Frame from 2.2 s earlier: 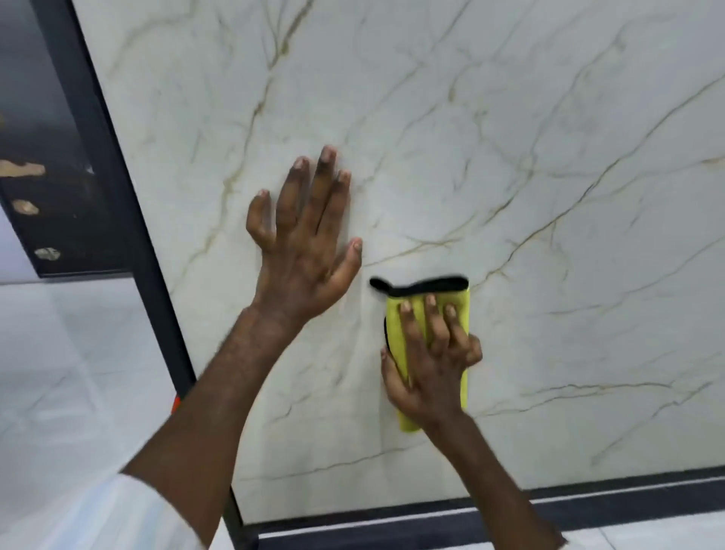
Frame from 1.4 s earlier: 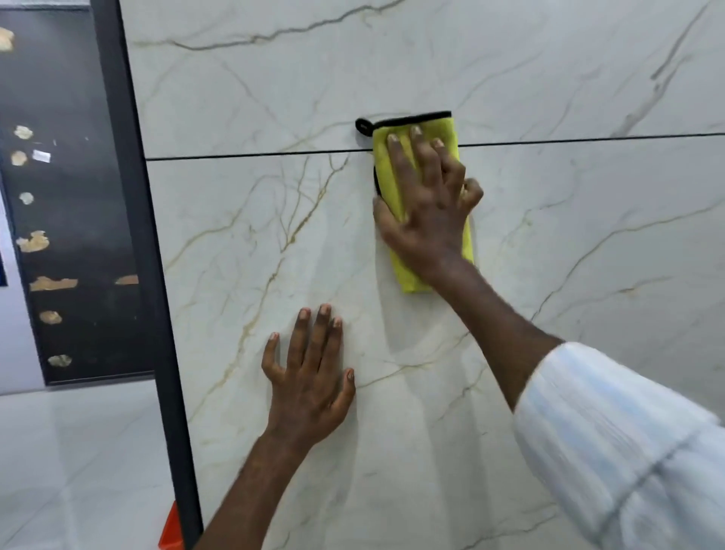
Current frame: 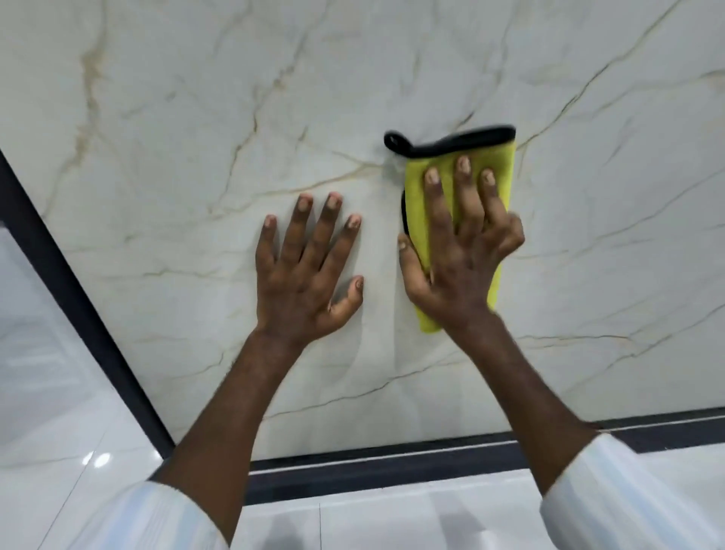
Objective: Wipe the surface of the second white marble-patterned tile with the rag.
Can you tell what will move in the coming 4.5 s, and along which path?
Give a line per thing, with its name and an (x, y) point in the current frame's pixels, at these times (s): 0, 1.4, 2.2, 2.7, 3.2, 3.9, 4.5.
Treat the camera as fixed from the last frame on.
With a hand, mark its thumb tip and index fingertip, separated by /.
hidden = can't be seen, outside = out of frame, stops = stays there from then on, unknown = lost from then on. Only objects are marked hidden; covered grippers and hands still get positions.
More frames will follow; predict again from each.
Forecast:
yellow rag with black trim: (455, 225) (470, 414) (488, 340) (569, 92) outside outside (583, 318)
left hand: (354, 265)/(344, 209) (371, 349)/(369, 305) (418, 255)/(412, 195) (416, 201)/(410, 136) (453, 91)/outside (545, 144)/(568, 45) (498, 282)/(506, 228)
right hand: (406, 231)/(440, 171) (446, 428)/(447, 395) (447, 347)/(463, 299) (500, 124)/(551, 22) outside outside (531, 310)/(566, 264)

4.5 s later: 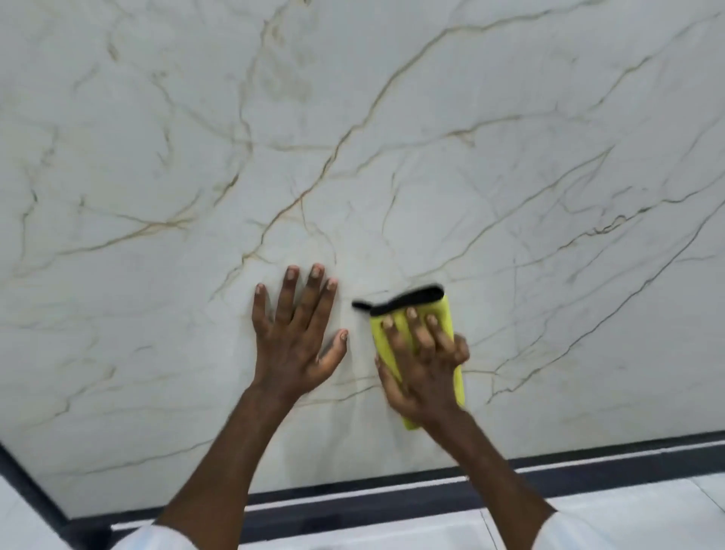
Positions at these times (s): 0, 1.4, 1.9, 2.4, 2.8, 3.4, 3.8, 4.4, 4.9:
yellow rag with black trim: (417, 354) (459, 422) (491, 362) (496, 292) (503, 330) (536, 228) outside outside (636, 165)
left hand: (340, 320)/(327, 270) (413, 352)/(414, 309) (413, 351)/(411, 308) (410, 351)/(413, 309) (431, 182)/(422, 115) (431, 168)/(418, 103) (442, 158)/(433, 96) (484, 157)/(481, 82) (526, 228)/(528, 167)
right hand: (379, 347)/(391, 302) (430, 438)/(444, 402) (447, 368)/(478, 330) (454, 294)/(478, 243) (459, 322)/(480, 272) (479, 212)/(508, 144) outside outside (576, 178)/(618, 110)

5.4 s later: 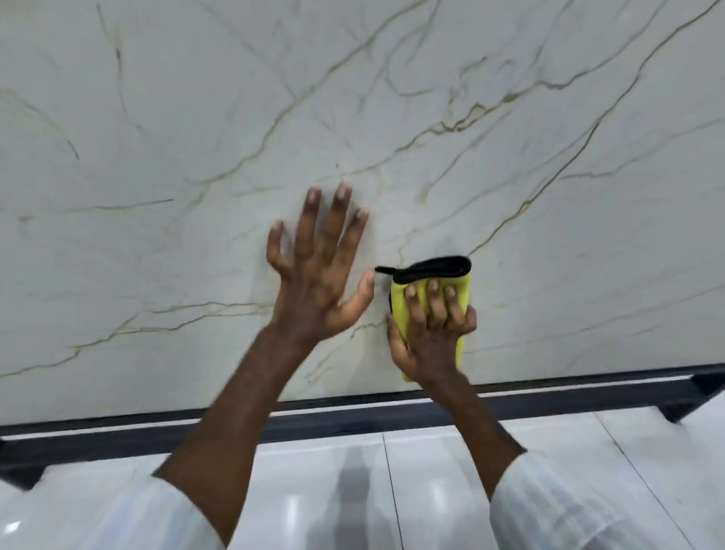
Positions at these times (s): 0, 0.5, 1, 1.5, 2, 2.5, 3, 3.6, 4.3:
yellow rag with black trim: (429, 315) (420, 356) (474, 303) (494, 325) (492, 368) (506, 360) (569, 204) outside outside
left hand: (359, 270)/(348, 212) (345, 300)/(335, 257) (390, 291)/(378, 244) (422, 288)/(421, 244) (420, 288)/(417, 246) (423, 288)/(416, 245) (445, 241)/(446, 179) (515, 46)/outside outside
right hand: (391, 311)/(412, 274) (387, 356)/(402, 324) (437, 319)/(460, 284) (462, 338)/(474, 304) (463, 376)/(464, 345) (467, 362)/(488, 325) (519, 213)/(559, 153) outside outside

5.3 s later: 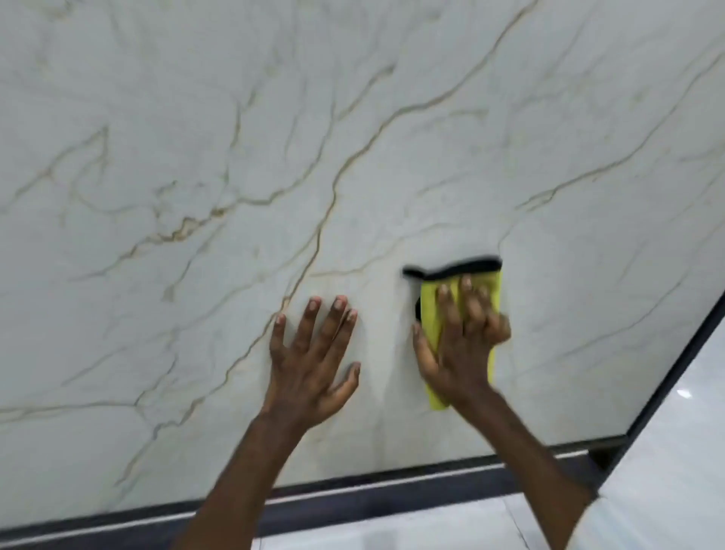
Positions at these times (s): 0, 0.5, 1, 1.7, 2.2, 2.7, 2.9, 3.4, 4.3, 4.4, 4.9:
yellow rag with black trim: (458, 331) (415, 445) (466, 391) (495, 386) (494, 398) (506, 408) (550, 254) (590, 175) (724, 29) (677, 171) (704, 120)
left hand: (354, 355)/(350, 302) (350, 353)/(339, 310) (350, 352)/(336, 307) (416, 349)/(409, 305) (416, 350)/(402, 309) (417, 351)/(415, 309) (432, 344)/(430, 295) (463, 166)/(459, 93) (553, 162)/(571, 82) (568, 204)/(595, 126) (560, 205)/(581, 137)
right hand: (416, 322)/(441, 283) (391, 454)/(393, 421) (430, 393)/(451, 359) (463, 399)/(485, 365) (462, 409)/(478, 372) (465, 403)/(484, 362) (502, 254)/(539, 192) (527, 174)/(568, 92) (664, 27)/outside (630, 144)/(692, 89) (652, 121)/(719, 59)

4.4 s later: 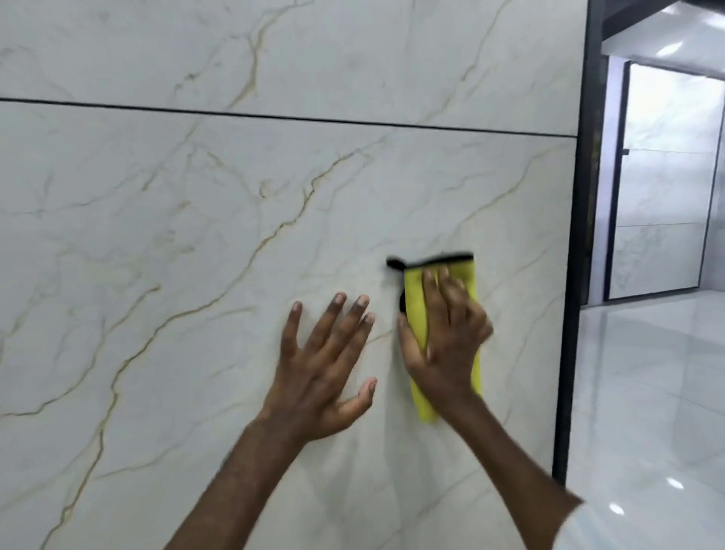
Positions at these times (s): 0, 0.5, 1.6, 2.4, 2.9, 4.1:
yellow rag with black trim: (441, 335) (449, 295) outside outside (496, 520) (556, 190)
left hand: (362, 369)/(362, 308) (362, 367)/(357, 314) (384, 475)/(385, 424) (429, 484)/(427, 438) (436, 362)/(433, 317) (466, 346)/(466, 297)
right hand: (404, 313)/(432, 273) (414, 296)/(441, 254) outside outside/(483, 513) (462, 513)/(481, 463) (522, 182)/(551, 135)

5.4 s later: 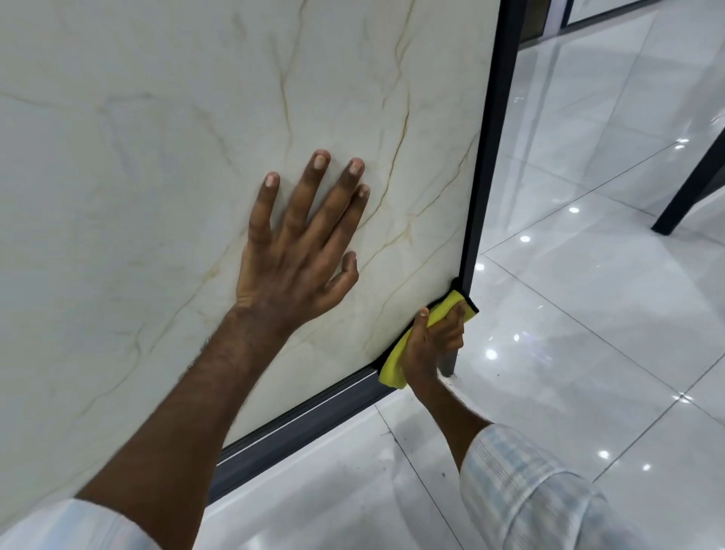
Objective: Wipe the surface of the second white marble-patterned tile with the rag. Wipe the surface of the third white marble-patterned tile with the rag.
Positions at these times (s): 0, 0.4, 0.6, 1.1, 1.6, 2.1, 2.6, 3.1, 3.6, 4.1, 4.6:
yellow rag with black trim: (426, 337) (413, 353) (432, 353) (533, 354) hidden hidden hidden hidden hidden hidden hidden
left hand: (339, 240)/(349, 174) (339, 239)/(344, 171) (337, 242)/(343, 176) (349, 282)/(348, 227) unknown
right hand: (425, 306)/(455, 304) (496, 345)/(495, 406) unknown

